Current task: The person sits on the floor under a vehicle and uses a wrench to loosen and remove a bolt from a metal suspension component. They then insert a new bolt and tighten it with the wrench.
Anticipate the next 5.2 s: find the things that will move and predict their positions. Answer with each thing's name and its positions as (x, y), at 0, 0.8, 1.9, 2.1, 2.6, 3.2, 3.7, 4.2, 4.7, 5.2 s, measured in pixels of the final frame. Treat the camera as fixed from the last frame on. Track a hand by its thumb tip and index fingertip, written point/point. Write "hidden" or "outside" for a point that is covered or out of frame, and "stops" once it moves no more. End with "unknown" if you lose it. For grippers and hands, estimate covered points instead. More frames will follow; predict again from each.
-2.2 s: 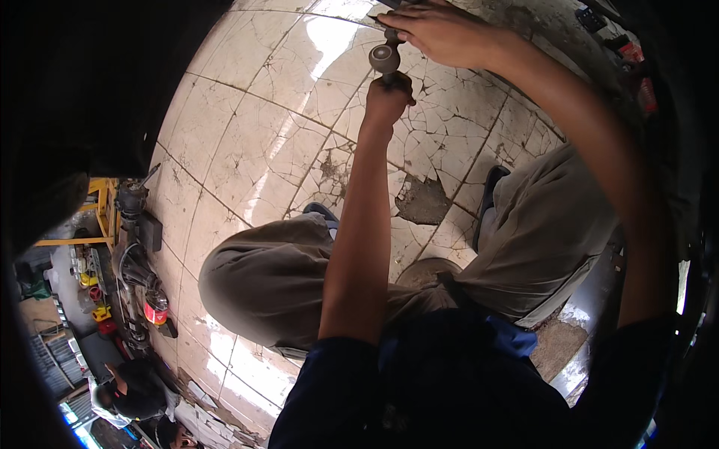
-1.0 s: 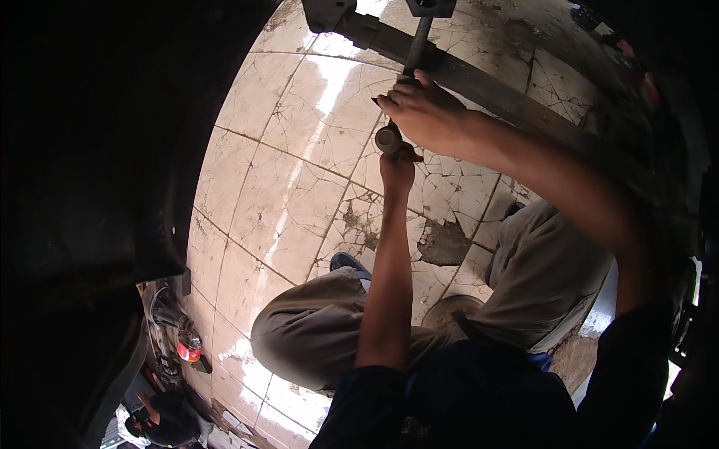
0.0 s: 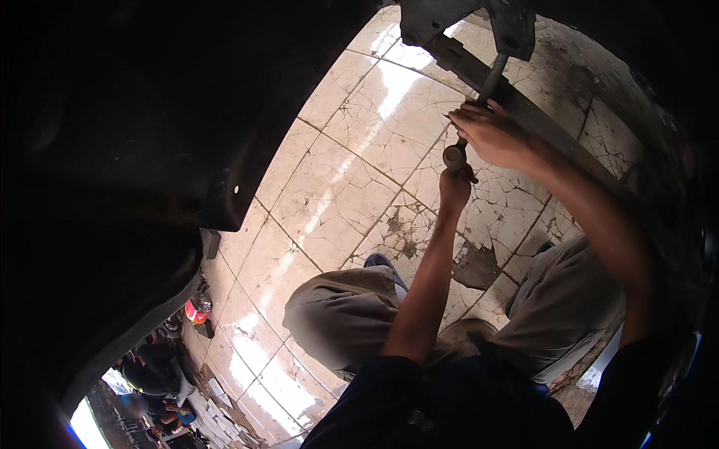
piece of sandpaper: (453, 118) (458, 119) (457, 126) (455, 123) (442, 120) (446, 118) (438, 123) (447, 118) (445, 122) (436, 124)
left hand: (463, 169)/(471, 176) (473, 169)/(468, 158) (463, 169)/(456, 159) (463, 157)/(460, 148) (458, 158)/(457, 151) (472, 164)/(474, 160) (468, 171)/(472, 169) (476, 164)/(479, 168) (476, 161)/(477, 161) (471, 165)/(474, 167)
right hand: (466, 132)/(454, 115) (476, 132)/(458, 114) (470, 139)/(458, 123) (463, 136)/(452, 119) (449, 134)/(440, 119) (463, 138)/(446, 119) (460, 143)/(441, 120) (466, 136)/(451, 118) (459, 133)/(449, 117) (451, 133)/(445, 124)

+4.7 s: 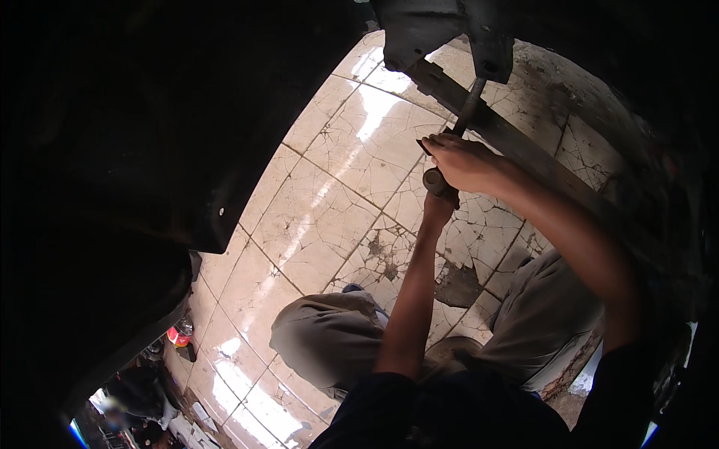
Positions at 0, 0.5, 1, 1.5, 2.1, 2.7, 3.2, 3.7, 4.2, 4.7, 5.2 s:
metal tie rod with ball joint: (435, 178) (429, 181) (438, 178) (428, 179) (429, 178) (427, 180) (425, 184) (449, 135) (424, 179) stops
left hand: (455, 183)/(456, 182) (451, 187)/(453, 189) (453, 185)/(458, 192) (454, 185)/(455, 184) (449, 186)/(453, 187) (449, 186)/(453, 191) (450, 188)/(452, 192) (445, 187)/(451, 197) stops
right hand: (439, 156)/(429, 140) (431, 157)/(425, 147) (442, 158)/(435, 143) (439, 155)/(429, 136) (438, 154)/(423, 138) (434, 158)/(426, 144) (420, 167)/(414, 153) (416, 178)/(417, 177) (428, 160)/(421, 155) (430, 154)/(422, 152) (429, 149)/(419, 147)

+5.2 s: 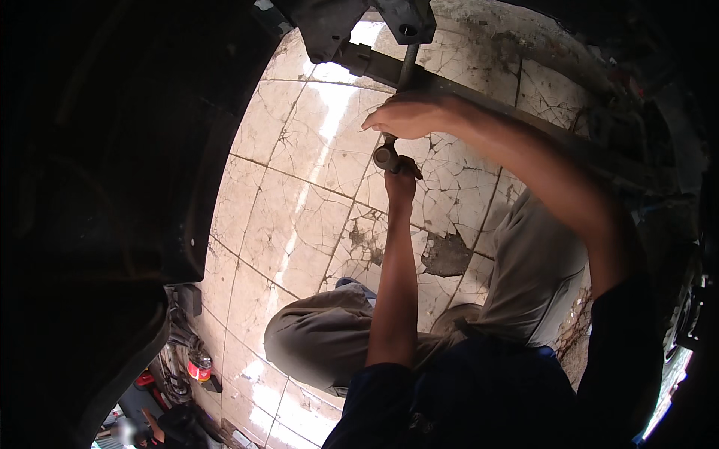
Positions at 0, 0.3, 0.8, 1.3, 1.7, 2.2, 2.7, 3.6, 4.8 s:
piece of sandpaper: (370, 127) (387, 128) (374, 127) (370, 122) (364, 145) (364, 133) (367, 138) (371, 145) (373, 134)
right hand: (377, 127)/(369, 127) (379, 122)/(369, 121) (378, 129)/(371, 124) (374, 139)/(364, 137) (376, 150)/(377, 149) (373, 141)/(375, 140) (381, 142)/(370, 140) (377, 147)/(376, 145) (380, 134)/(382, 132)

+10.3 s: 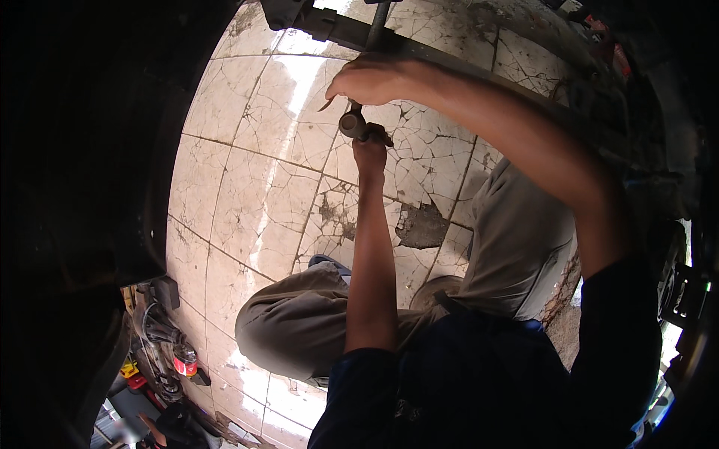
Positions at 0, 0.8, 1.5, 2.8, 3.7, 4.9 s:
piece of sandpaper: (327, 104) (325, 107) (338, 87) (327, 116) (330, 128) (330, 131)
metal tie rod with ball joint: (352, 123) (351, 123) (354, 132) (351, 127) (354, 131) (365, 138)
right hand: (352, 93)/(333, 95) (351, 98)/(346, 100) (354, 116)/(353, 114) (354, 104)/(353, 103) (347, 112)/(344, 110) (352, 117)/(350, 115)

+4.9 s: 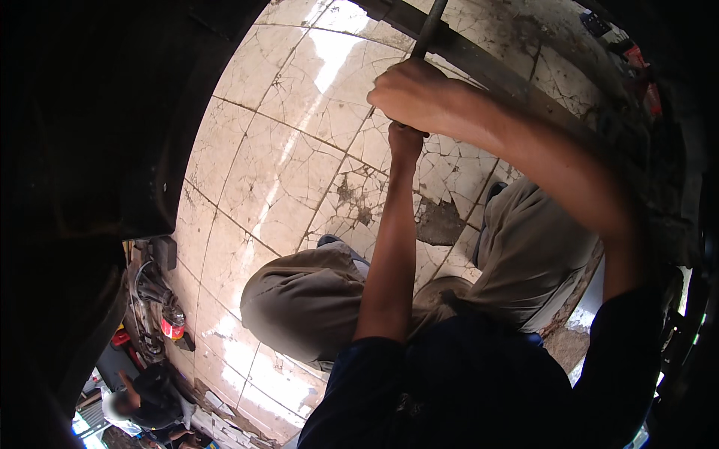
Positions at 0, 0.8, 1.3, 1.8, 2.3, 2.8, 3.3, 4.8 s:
piece of sandpaper: (372, 109) (379, 90) (374, 103) (374, 95) (373, 82) (378, 89) (374, 74) (380, 83)
metal tie rod with ball joint: (401, 123) (396, 106) (394, 114) (393, 111) (396, 107) (396, 117) (393, 105) (396, 103)
right hand: (398, 99)/(395, 97) (402, 91)/(393, 92) (395, 96)/(389, 91) (374, 100)/(387, 90) (382, 93)/(391, 83) (387, 111)/(388, 89) (407, 74)/(375, 67) (406, 77)/(389, 79)

